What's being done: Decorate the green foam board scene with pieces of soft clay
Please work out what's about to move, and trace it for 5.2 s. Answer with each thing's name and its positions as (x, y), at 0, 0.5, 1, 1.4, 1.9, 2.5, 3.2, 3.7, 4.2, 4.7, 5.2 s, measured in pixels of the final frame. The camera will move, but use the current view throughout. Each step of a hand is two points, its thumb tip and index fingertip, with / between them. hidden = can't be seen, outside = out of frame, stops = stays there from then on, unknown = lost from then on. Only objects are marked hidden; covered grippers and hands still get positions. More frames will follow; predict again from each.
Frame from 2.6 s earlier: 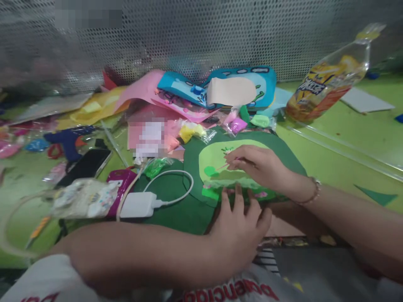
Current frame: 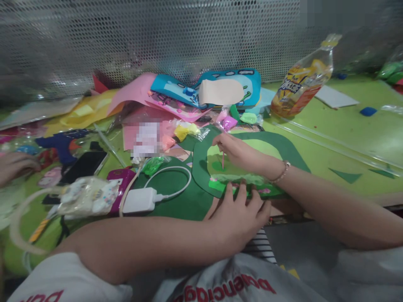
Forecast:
pink clay sculpting tool: (223, 156) (224, 155) (227, 149) (229, 153) (247, 153) (233, 154) (232, 155) (232, 157) (238, 151) (233, 154) (234, 142)
green foam board scene: (251, 166) (251, 166) (251, 166) (251, 166) (251, 166) (251, 166) (251, 166) (251, 166) (239, 162) stops
left hand: (257, 220)/(268, 200) (257, 219)/(267, 200) (266, 235)/(267, 194) (273, 239)/(264, 189) (268, 234)/(264, 192) (270, 238)/(264, 192) (270, 239)/(264, 193) unknown
right hand: (227, 152)/(214, 149) (229, 152)/(216, 148) (232, 146)/(223, 144) (230, 150)/(234, 144) (221, 157)/(226, 160) (221, 152)/(226, 164) (220, 156)/(225, 164) (219, 158)/(224, 165) (226, 153)/(221, 157) (224, 158)/(221, 163) (231, 155)/(223, 150)

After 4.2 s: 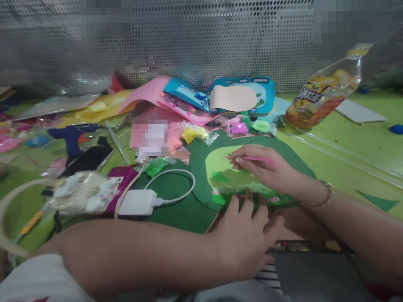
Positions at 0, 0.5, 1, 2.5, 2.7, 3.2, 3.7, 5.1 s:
pink clay sculpting tool: (251, 159) (244, 162) (246, 149) (243, 153) (243, 153) (243, 153) (243, 153) (240, 154)
right hand: (236, 160)/(231, 164) (233, 165)/(229, 171) (241, 163)/(233, 157) (236, 170)/(220, 174) (237, 170)/(220, 175) (236, 170)/(220, 174) (236, 169)/(220, 174) (239, 170)/(227, 172)

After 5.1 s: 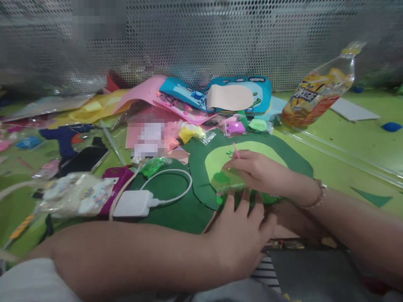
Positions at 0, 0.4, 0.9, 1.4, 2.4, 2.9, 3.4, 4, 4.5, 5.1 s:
pink clay sculpting tool: (237, 153) (234, 157) (237, 159) (240, 160) stops
right hand: (235, 169)/(224, 171) (237, 174)/(229, 178) (245, 151)/(243, 163) (229, 162)/(229, 174) (229, 162)/(229, 173) (230, 162)/(228, 174) (228, 165)/(227, 175) (229, 163)/(229, 175) (231, 163)/(231, 174) (232, 163)/(233, 175)

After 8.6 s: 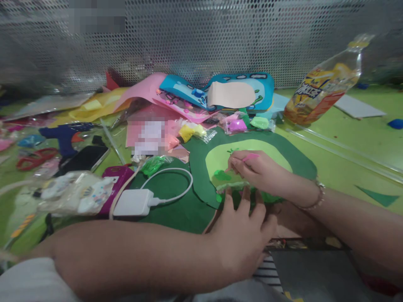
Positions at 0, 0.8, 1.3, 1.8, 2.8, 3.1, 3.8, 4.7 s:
right hand: (233, 162)/(237, 175) (232, 163)/(237, 176) (231, 165)/(235, 178) (230, 165)/(232, 176) (231, 163)/(232, 173) (231, 163)/(230, 174) stops

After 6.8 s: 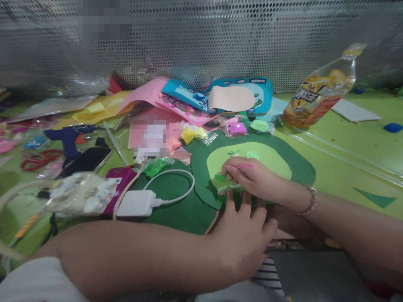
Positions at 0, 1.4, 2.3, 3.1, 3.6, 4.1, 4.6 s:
left hand: (272, 252)/(275, 210) (275, 242)/(286, 224) stops
right hand: (228, 169)/(225, 180) (230, 168)/(229, 182) (229, 171)/(226, 183) (233, 168)/(231, 181) stops

